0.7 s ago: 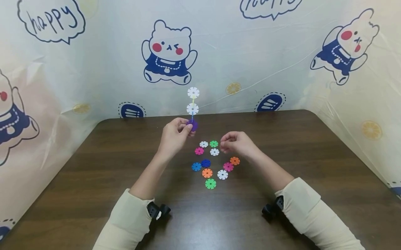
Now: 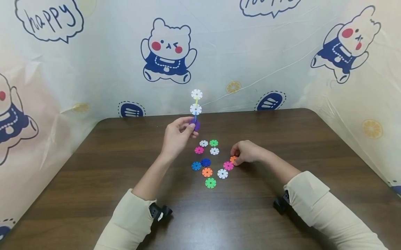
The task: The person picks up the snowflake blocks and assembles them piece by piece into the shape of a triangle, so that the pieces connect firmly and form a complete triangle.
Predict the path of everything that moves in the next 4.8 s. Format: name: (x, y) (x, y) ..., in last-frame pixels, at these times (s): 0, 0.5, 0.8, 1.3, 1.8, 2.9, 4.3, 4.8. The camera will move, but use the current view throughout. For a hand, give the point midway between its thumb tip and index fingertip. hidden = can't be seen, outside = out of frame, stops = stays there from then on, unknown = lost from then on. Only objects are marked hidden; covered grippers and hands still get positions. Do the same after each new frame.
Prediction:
multicolored snowflake block chain: (196, 110) (199, 113) (202, 115) (209, 117) (209, 117) (202, 114) (195, 116) (203, 118)
orange snowflake block: (234, 160) (238, 160) (229, 142) (220, 130) (219, 132) (212, 129) (206, 130) (213, 132)
pink snowflake block: (228, 166) (228, 166) (228, 166) (228, 166) (228, 166) (228, 166) (229, 151) (228, 134)
left hand: (189, 122) (192, 126) (195, 127) (203, 129) (202, 129) (197, 127) (191, 128) (199, 131)
right hand: (228, 161) (232, 158) (225, 142) (219, 130) (217, 132) (214, 147) (225, 150) (224, 132)

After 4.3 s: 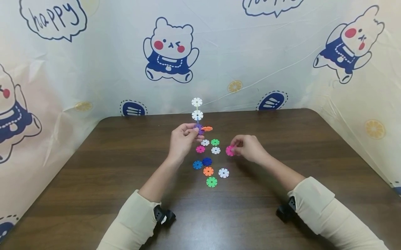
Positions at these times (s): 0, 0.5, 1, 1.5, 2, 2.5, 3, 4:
multicolored snowflake block chain: (197, 115) (205, 117) (207, 118) (204, 118) (205, 116) (195, 113) (185, 109) (187, 111)
orange snowflake block: (207, 129) (215, 131) (216, 132) (215, 133) (215, 130) (206, 126) (197, 122) (199, 124)
pink snowflake block: (231, 151) (230, 133) (227, 131) (224, 130) (223, 129) (215, 125) (205, 120) (207, 122)
left hand: (192, 127) (200, 130) (202, 130) (202, 133) (202, 130) (193, 126) (183, 123) (185, 124)
right hand: (226, 149) (226, 131) (223, 129) (220, 129) (219, 128) (218, 129) (208, 136) (212, 134)

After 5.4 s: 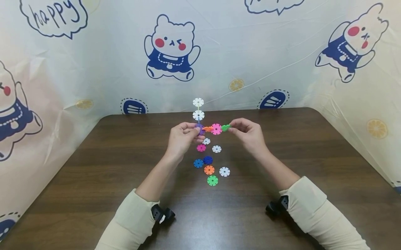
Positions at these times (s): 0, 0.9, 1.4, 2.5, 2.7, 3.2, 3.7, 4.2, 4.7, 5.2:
multicolored snowflake block chain: (199, 116) (198, 115) (196, 115) (182, 110) (183, 110) (185, 112) (186, 114) (189, 115) stops
orange snowflake block: (208, 129) (206, 129) (205, 128) (193, 121) (193, 122) (195, 124) (197, 125) (199, 127) stops
pink snowflake block: (216, 129) (215, 129) (213, 128) (202, 120) (202, 120) (204, 122) (205, 125) (207, 126) stops
green snowflake block: (226, 128) (223, 129) (221, 127) (210, 118) (210, 118) (212, 121) (214, 123) (215, 125) stops
white snowflake block: (217, 149) (217, 149) (217, 149) (217, 149) (216, 149) (219, 146) (225, 124) stops
left hand: (193, 128) (192, 127) (191, 127) (179, 122) (180, 122) (181, 123) (182, 125) (184, 127) stops
right hand: (224, 127) (220, 129) (217, 128) (210, 148) (211, 149) (214, 143) (222, 123) stops

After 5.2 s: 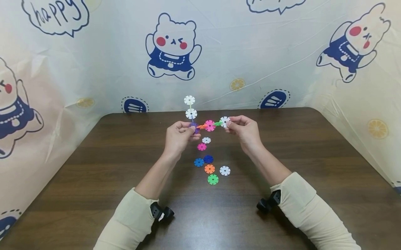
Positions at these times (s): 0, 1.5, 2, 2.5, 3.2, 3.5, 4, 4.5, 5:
multicolored snowflake block chain: (191, 114) (180, 111) (181, 111) (182, 112) (188, 115) (189, 116) (189, 117) (188, 115) (185, 111)
orange snowflake block: (201, 127) (192, 122) (192, 123) (193, 124) (198, 127) (199, 128) (198, 128) (198, 128) (195, 123)
pink snowflake block: (210, 126) (200, 121) (200, 121) (201, 123) (206, 127) (207, 128) (206, 127) (206, 127) (204, 122)
green snowflake block: (218, 124) (208, 119) (209, 119) (209, 121) (214, 125) (216, 126) (215, 126) (215, 125) (212, 120)
white snowflake block: (225, 122) (216, 118) (216, 118) (217, 120) (222, 124) (224, 126) (223, 124) (223, 124) (221, 118)
white snowflake block: (225, 171) (225, 170) (225, 170) (229, 150) (234, 122) (233, 122) (232, 122) (231, 122) (229, 116)
left hand: (188, 127) (177, 122) (178, 122) (178, 124) (183, 127) (184, 128) (184, 128) (183, 127) (180, 123)
right hand: (222, 121) (219, 169) (220, 171) (225, 148) (231, 121) (230, 121) (229, 122) (226, 122) (211, 131)

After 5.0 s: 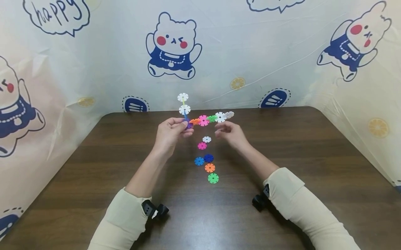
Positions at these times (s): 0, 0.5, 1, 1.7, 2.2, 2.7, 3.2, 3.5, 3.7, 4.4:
multicolored snowflake block chain: (185, 110) (175, 108) (173, 107) (175, 109) (179, 110) (179, 110) (180, 110) (179, 109) (179, 109) (176, 107)
orange snowflake block: (195, 122) (187, 117) (185, 116) (187, 118) (190, 120) (190, 121) (191, 121) (190, 121) stops
pink snowflake block: (204, 121) (196, 115) (194, 114) (195, 116) (198, 119) (199, 119) (199, 119) (198, 120) (198, 120) (197, 117)
green snowflake block: (212, 119) (204, 113) (202, 111) (203, 114) (206, 116) (208, 117) (208, 117) (207, 119) (207, 118) (205, 115)
white snowflake block: (221, 117) (211, 110) (209, 108) (211, 111) (214, 114) (215, 114) (216, 115) (215, 116) (214, 116) (213, 113)
white snowflake block: (229, 115) (219, 106) (217, 105) (219, 107) (222, 111) (223, 111) (223, 112) (222, 114) (222, 113) (221, 111)
white snowflake block: (207, 140) (206, 140) (207, 140) (220, 132) (236, 108) (232, 108) (230, 110) stops
left hand: (180, 122) (173, 119) (171, 118) (173, 119) (176, 121) (177, 121) (177, 122) (177, 122) (177, 121) (174, 120)
right hand: (211, 131) (201, 136) (201, 140) (216, 129) (232, 107) (229, 107) (227, 108) stops

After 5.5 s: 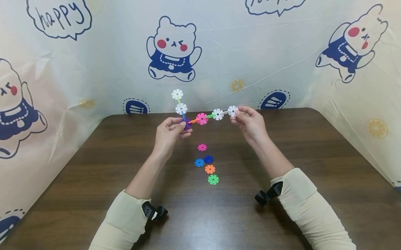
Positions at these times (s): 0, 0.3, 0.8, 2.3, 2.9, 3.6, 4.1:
multicolored snowflake block chain: (181, 109) (184, 110) (184, 119) (164, 121) (181, 127) (199, 131) (200, 131)
orange snowflake block: (193, 122) (196, 122) (199, 130) (177, 127) (191, 134) (206, 140) (206, 135)
pink snowflake block: (202, 119) (205, 119) (207, 127) (181, 122) (197, 131) (213, 137) hidden
green snowflake block: (211, 117) (213, 117) (215, 123) (187, 117) (204, 128) (221, 137) (216, 132)
white snowflake block: (218, 115) (221, 115) (222, 121) (190, 113) (210, 124) hidden hidden
white snowflake block: (226, 112) (228, 113) (230, 118) (195, 110) (215, 122) hidden hidden
white snowflake block: (233, 111) (236, 111) (236, 116) (198, 106) (220, 119) hidden hidden
dark blue snowflake block: (209, 160) (209, 160) (209, 160) (208, 159) (207, 137) (209, 118) (206, 120)
left hand: (179, 122) (176, 121) (167, 105) (144, 110) (166, 115) (189, 121) (192, 125)
right hand: (230, 110) (232, 111) (233, 114) (201, 158) (203, 135) (205, 116) (203, 118)

